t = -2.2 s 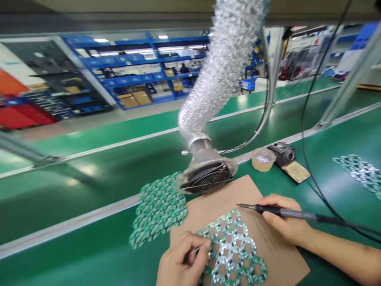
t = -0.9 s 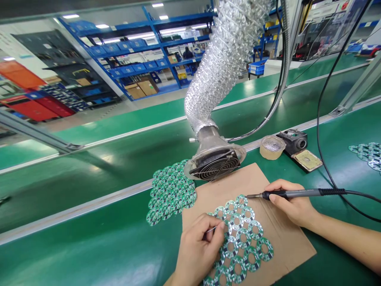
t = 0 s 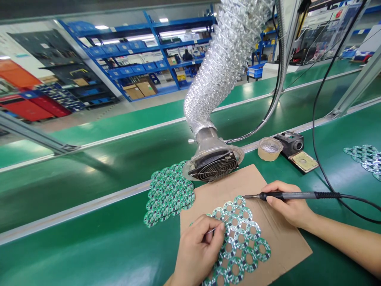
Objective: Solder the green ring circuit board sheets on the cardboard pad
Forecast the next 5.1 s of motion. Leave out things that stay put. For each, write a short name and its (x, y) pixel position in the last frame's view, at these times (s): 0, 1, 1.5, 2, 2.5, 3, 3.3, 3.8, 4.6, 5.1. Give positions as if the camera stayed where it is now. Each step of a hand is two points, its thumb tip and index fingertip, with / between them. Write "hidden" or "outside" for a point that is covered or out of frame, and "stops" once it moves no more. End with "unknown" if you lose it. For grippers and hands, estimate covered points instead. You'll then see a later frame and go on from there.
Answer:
black and gray soldering iron: (289, 195) (292, 196) (291, 196) (276, 197) (297, 199) (295, 201) (293, 202) (296, 202) (291, 222) (296, 214)
thin silver solder wire: (213, 229) (216, 230) (218, 232) (220, 235) (223, 238) (225, 238) (228, 237) (226, 236) (220, 240) (224, 239)
right hand: (268, 197)/(263, 193) (270, 197)/(265, 196) (271, 199)/(266, 197) (259, 200)/(259, 196) (274, 202)/(270, 200) (275, 203)/(270, 201) (272, 203)/(268, 201) (274, 204)/(269, 199) (267, 221)/(260, 212) (276, 215)/(271, 209)

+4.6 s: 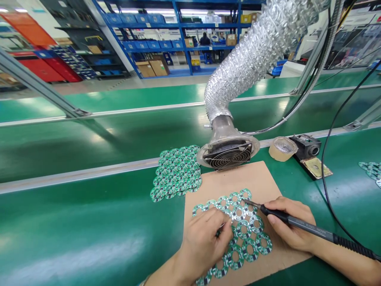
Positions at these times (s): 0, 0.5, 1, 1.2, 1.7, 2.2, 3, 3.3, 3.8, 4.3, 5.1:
black and gray soldering iron: (298, 223) (304, 217) (310, 212) (310, 213) (310, 214) (311, 215) (313, 217) (315, 218) (315, 221) (307, 235) (308, 237)
thin silver solder wire: (223, 227) (227, 227) (242, 220) (243, 221) (245, 220) (246, 220) (248, 222) (249, 225) (249, 225) (231, 230) (236, 227)
left hand: (228, 219)/(228, 229) (232, 220)/(232, 229) (240, 222)/(239, 233) (241, 223)/(239, 233) (242, 224)/(240, 233) (243, 224)/(241, 233) (245, 226)/(243, 233) (244, 228)/(243, 238) (244, 228)/(242, 239) (234, 228)/(233, 234) (236, 228)/(235, 235)
right hand: (271, 218)/(267, 209) (282, 215)/(277, 208) (286, 210)/(282, 206) (285, 211)/(281, 207) (286, 211)/(282, 208) (287, 213)/(282, 210) (289, 215)/(283, 213) (291, 218)/(286, 215) (291, 222)/(285, 218) (285, 233)/(280, 224) (287, 236)/(281, 228)

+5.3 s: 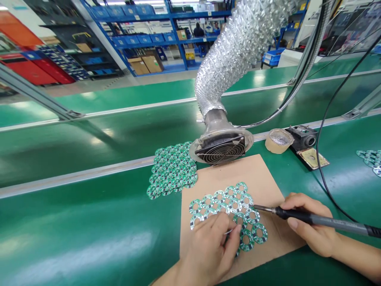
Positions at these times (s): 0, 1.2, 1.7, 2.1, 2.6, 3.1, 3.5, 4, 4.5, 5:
black and gray soldering iron: (312, 219) (319, 220) (319, 221) (319, 222) (320, 224) (320, 227) (325, 232) (314, 249) (314, 254) (315, 256)
thin silver solder wire: (231, 230) (252, 227) (255, 223) (256, 225) (257, 229) (257, 226) (251, 236) (240, 238) (242, 236) (243, 235)
left hand: (235, 226)/(233, 236) (250, 225)/(248, 238) (252, 224)/(250, 236) (253, 227)/(250, 239) (253, 230)/(250, 243) (252, 228)/(251, 240) (251, 235)/(249, 237) (239, 239)/(239, 246) (240, 237)/(240, 244) (240, 236)/(240, 244)
right hand: (290, 217)/(284, 210) (296, 221)/(288, 215) (297, 223)/(289, 217) (298, 225)/(290, 219) (300, 230)/(291, 223) (300, 232)/(292, 226) (303, 235)/(295, 228) (290, 247)/(280, 236) (290, 251)/(280, 239) (292, 253)/(280, 241)

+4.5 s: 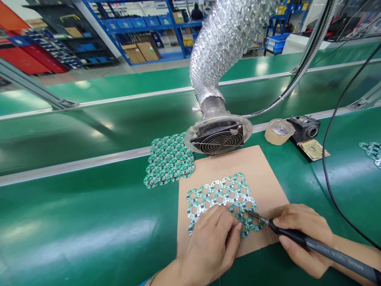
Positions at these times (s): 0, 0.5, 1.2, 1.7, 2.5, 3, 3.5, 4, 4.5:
black and gray soldering iron: (308, 242) (309, 244) (310, 244) (308, 245) (326, 230) (325, 232) (327, 233) (327, 234) (329, 236)
thin silver solder wire: (238, 224) (240, 223) (238, 222) (238, 222) (256, 229) (256, 227) (259, 228) stops
left hand: (236, 225)/(236, 232) (236, 224)/(236, 231) (234, 224)/(236, 231) (235, 223)/(236, 229) (251, 230)/(253, 237) (252, 228)/(254, 235) (255, 228)/(257, 235) stops
right hand: (285, 239)/(275, 228) (287, 241)/(275, 230) (285, 238)/(275, 226) (284, 239)/(274, 227) (304, 231)/(296, 224) (302, 232)/(294, 224) (307, 234)/(297, 227) (306, 235)/(297, 229) (308, 238)/(299, 234)

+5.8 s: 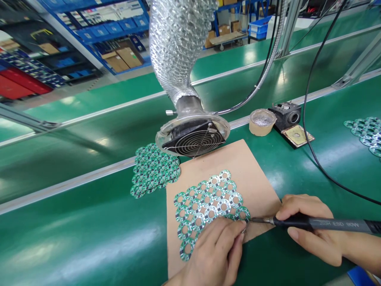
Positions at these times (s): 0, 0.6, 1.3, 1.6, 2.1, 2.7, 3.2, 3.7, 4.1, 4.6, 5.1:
black and gray soldering iron: (312, 223) (311, 224) (304, 259) (301, 263) (300, 263) (300, 262) (269, 246) (264, 207) (261, 189) (259, 193) (258, 194)
thin silver solder wire: (245, 230) (246, 228) (234, 232) (235, 232) (235, 230) (236, 228) (237, 244) (221, 205) (201, 194) (202, 193) (204, 193)
left hand: (237, 238)/(246, 227) (238, 235)/(247, 225) (228, 234)/(232, 235) (229, 234)/(233, 234) (228, 233)/(233, 235) (230, 233)/(234, 232) (233, 246)/(229, 248) (205, 211)/(203, 226) (197, 196)/(194, 209) (200, 195)/(198, 208) (201, 194)/(200, 207)
right hand: (294, 231)/(284, 225) (293, 230)/(283, 225) (287, 252)/(273, 244) (286, 255)/(271, 248) (287, 256)/(271, 248) (286, 255)/(269, 247) (260, 242)/(245, 242) (247, 199)/(238, 200) (244, 188)/(235, 181) (244, 192)/(234, 184) (243, 192)/(234, 184)

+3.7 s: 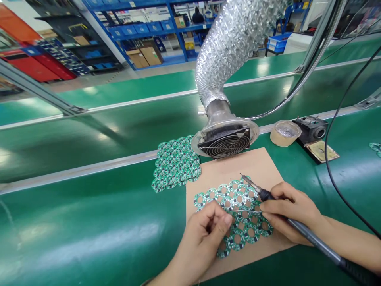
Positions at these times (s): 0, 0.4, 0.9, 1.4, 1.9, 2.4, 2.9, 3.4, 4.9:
black and gray soldering iron: (293, 221) (290, 201) (287, 205) (287, 206) (288, 208) (288, 209) (291, 210) (291, 211) (298, 218)
thin silver solder wire: (244, 211) (222, 197) (223, 197) (225, 197) (227, 198) (228, 196) (230, 199) (232, 203) (238, 207)
left hand: (229, 215)/(225, 231) (219, 198)/(215, 212) (221, 198)/(219, 211) (222, 198)/(220, 211) (225, 200)/(222, 213) (226, 199)/(222, 213) (227, 203)/(224, 217) (228, 205)/(225, 220) (233, 213)/(232, 225)
right hand: (272, 209)/(263, 209) (268, 197)/(261, 189) (268, 201)/(260, 192) (267, 201)/(260, 192) (268, 204)/(261, 196) (268, 204)/(260, 195) (272, 206)/(263, 197) (273, 209)/(263, 199) (279, 215)/(267, 207)

